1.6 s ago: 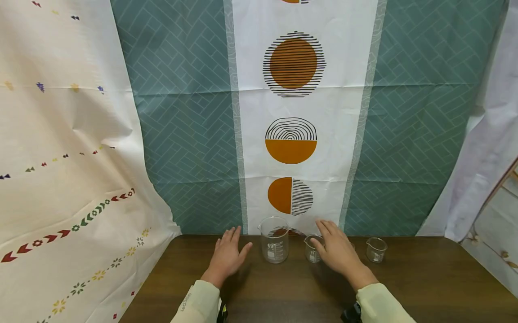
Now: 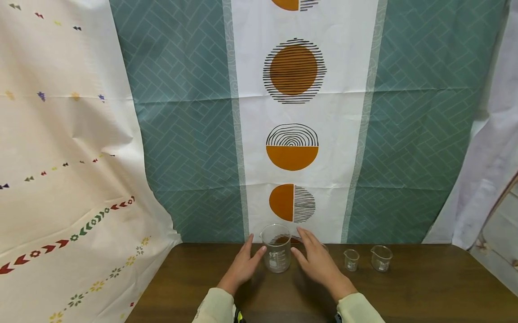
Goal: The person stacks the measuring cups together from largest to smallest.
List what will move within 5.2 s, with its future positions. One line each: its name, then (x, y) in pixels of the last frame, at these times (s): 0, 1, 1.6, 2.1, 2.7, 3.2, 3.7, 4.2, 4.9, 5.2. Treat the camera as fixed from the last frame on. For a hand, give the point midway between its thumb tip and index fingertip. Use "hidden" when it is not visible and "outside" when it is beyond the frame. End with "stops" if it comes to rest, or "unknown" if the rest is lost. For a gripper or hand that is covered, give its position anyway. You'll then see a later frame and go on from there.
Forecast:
large glass beaker: (277, 250) (277, 250) (277, 250) (276, 250) (276, 251) (275, 252) (275, 256) (277, 262) (277, 269) (277, 273)
left hand: (256, 241) (264, 243) (267, 243) (268, 243) (268, 244) (266, 245) (265, 248) (267, 253) unknown
right hand: (293, 239) (285, 237) (283, 239) (282, 239) (281, 240) (280, 242) (280, 246) (281, 251) (282, 259) (282, 263)

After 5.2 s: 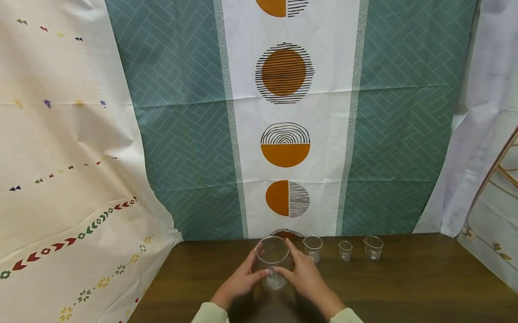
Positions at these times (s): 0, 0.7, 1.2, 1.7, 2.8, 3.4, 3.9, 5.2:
right hand: (278, 255) (279, 259) (279, 259) (278, 259) (277, 259) (278, 260) (282, 257) (289, 249)

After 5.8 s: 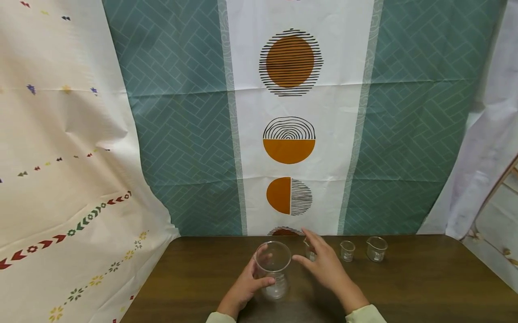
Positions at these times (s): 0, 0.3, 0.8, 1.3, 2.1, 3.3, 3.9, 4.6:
right hand: (295, 243) (296, 240) (298, 238) (300, 235) stops

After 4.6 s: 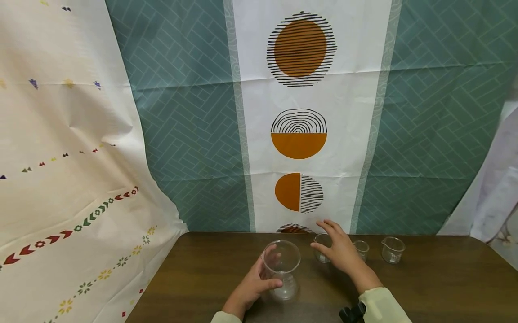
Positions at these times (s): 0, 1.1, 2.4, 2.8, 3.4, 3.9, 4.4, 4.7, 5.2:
right hand: (313, 234) (317, 238) (318, 242) (316, 243) (317, 245) (317, 243) (315, 241) stops

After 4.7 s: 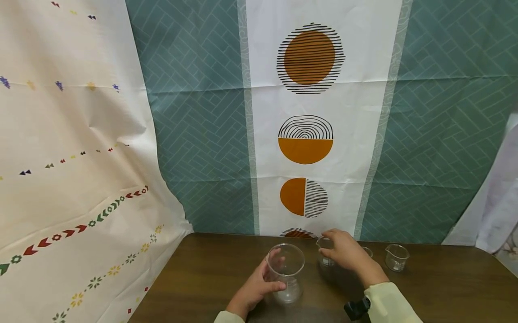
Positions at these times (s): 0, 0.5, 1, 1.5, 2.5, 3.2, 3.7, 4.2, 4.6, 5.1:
medium glass beaker: (325, 251) (326, 251) (326, 249) (326, 247) (323, 243) (320, 240) (319, 238) (315, 236) (313, 235) (307, 235)
right hand: (319, 244) (319, 244) (318, 241) (318, 239) (315, 233) (310, 231) (310, 230) (306, 228) (303, 227) (297, 227)

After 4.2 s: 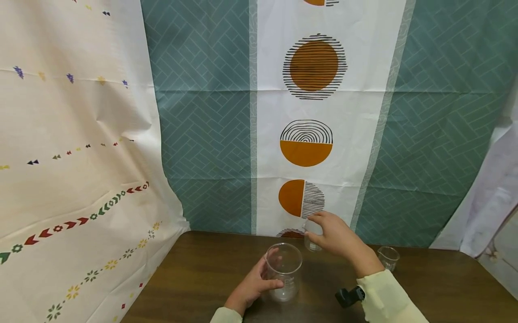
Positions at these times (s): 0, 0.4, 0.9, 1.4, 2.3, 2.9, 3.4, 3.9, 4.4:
medium glass beaker: (314, 235) (312, 235) (306, 234) (301, 235) (293, 238) (289, 242) (287, 245) (285, 249) (283, 253)
right hand: (305, 227) (303, 226) (297, 226) (291, 227) (285, 229) (280, 234) (278, 237) (275, 241) (272, 244)

